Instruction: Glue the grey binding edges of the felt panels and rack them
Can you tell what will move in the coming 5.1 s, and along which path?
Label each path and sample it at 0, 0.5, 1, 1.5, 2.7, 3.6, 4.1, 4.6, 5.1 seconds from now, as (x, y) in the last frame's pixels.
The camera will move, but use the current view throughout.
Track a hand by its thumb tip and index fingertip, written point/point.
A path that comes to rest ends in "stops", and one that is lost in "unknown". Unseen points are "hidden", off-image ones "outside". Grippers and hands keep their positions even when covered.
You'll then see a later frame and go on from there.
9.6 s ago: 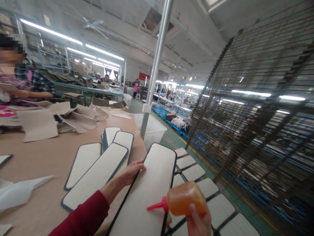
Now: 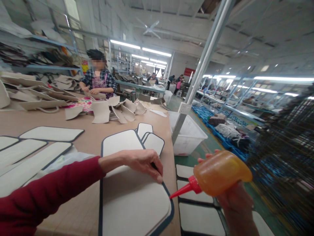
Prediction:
amber glue bottle with red nozzle: (220, 174) (230, 183) (231, 190) (224, 184) (214, 189) (213, 194) (216, 194) (203, 177) (193, 168)
white felt panel with grey binding: (132, 187) (131, 196) (124, 191) (118, 193) (112, 199) (103, 193) (103, 191) (108, 191) (109, 190)
left hand: (163, 183)/(160, 187) (167, 187)/(161, 190) (157, 175)/(151, 178) (152, 169)/(143, 173) (146, 164)/(139, 168) (141, 157)/(133, 162) (136, 149)/(129, 155) (132, 150)/(129, 155) (129, 148)/(127, 154)
right hand: (237, 177)/(220, 151) (252, 189)/(229, 160) (254, 201)/(235, 170) (243, 195)/(228, 167) (232, 197)/(216, 167) (231, 203)/(214, 171) (229, 206)/(222, 176) (210, 183)/(212, 166) (198, 172)/(204, 157)

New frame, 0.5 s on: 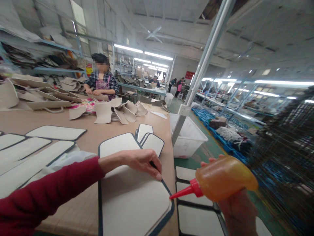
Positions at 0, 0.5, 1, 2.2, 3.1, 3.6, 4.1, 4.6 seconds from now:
amber glue bottle with red nozzle: (223, 179) (224, 185) (217, 180) (208, 184) (206, 188) (210, 188) (198, 173) (189, 165)
white felt panel with grey binding: (130, 188) (124, 184) (118, 186) (112, 192) (105, 186) (105, 185) (109, 185) (110, 184)
left hand: (163, 181)/(159, 184) (155, 171)/(149, 173) (151, 165)/(142, 169) (145, 160)/(139, 165) (140, 154)/(133, 159) (136, 146)/(130, 152) (133, 147)/(129, 152) (129, 145)/(128, 152)
right hand: (242, 184)/(224, 159) (243, 194)/(228, 167) (233, 188)/(222, 165) (223, 190)/(211, 165) (221, 195)/(209, 168) (220, 198)/(216, 173) (204, 178)/(207, 163) (193, 168)/(200, 155)

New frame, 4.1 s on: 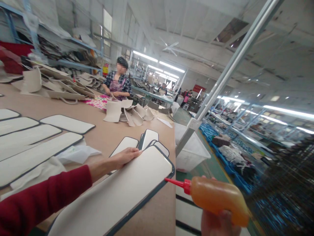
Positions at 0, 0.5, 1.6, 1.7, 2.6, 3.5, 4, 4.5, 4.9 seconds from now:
amber glue bottle with red nozzle: (216, 198) (205, 187) (207, 188) (206, 189) (199, 192) (194, 196) (192, 199) (189, 199) (187, 199)
white felt panel with grey binding: (120, 191) (119, 190) (124, 195) (124, 196) (128, 191) (135, 182) (136, 179) (134, 175) (133, 172)
left hand: (148, 155)/(141, 159) (143, 152)/(139, 158) (149, 148)/(143, 154) (149, 148)/(143, 153) (148, 144)/(144, 148) (147, 141)/(146, 144) (145, 140)/(145, 143) (142, 139)/(141, 140) (137, 139)/(138, 140)
right hand: (225, 206)/(226, 188) (212, 192)/(216, 177) (216, 193)/(215, 178) (214, 194)/(214, 179) (206, 198)/(204, 182) (203, 204)/(201, 180) (201, 203)/(198, 180) (198, 208)/(196, 180) (195, 208)/(193, 180)

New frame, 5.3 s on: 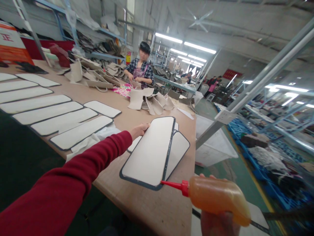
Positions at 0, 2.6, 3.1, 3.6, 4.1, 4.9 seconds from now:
amber glue bottle with red nozzle: (216, 197) (189, 190) (189, 187) (256, 199) (263, 206) (267, 224)
white felt panel with grey binding: (151, 151) (166, 165) (165, 164) (156, 166) (154, 175) (152, 184)
right hand: (227, 209)/(225, 183) (201, 191)/(191, 182) (203, 190)/(191, 180) (281, 210)/(262, 189) (286, 220)/(274, 193) outside/(277, 205)

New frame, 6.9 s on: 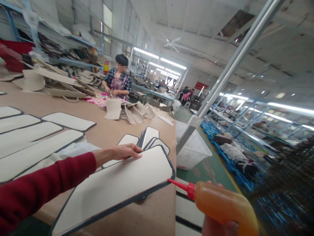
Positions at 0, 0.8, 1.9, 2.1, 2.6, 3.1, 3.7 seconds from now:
amber glue bottle with red nozzle: (222, 205) (205, 201) (230, 192) (224, 193) (217, 195) (213, 195) (210, 198)
white felt panel with grey binding: (120, 185) (124, 187) (117, 189) (117, 189) (119, 191) (118, 194) (120, 196)
right hand: (230, 215)/(230, 196) (210, 210)/(216, 191) (236, 200)/(239, 183) (230, 198)/(237, 184) (221, 201)/(230, 186) (221, 204)/(223, 186) (219, 208)/(219, 186)

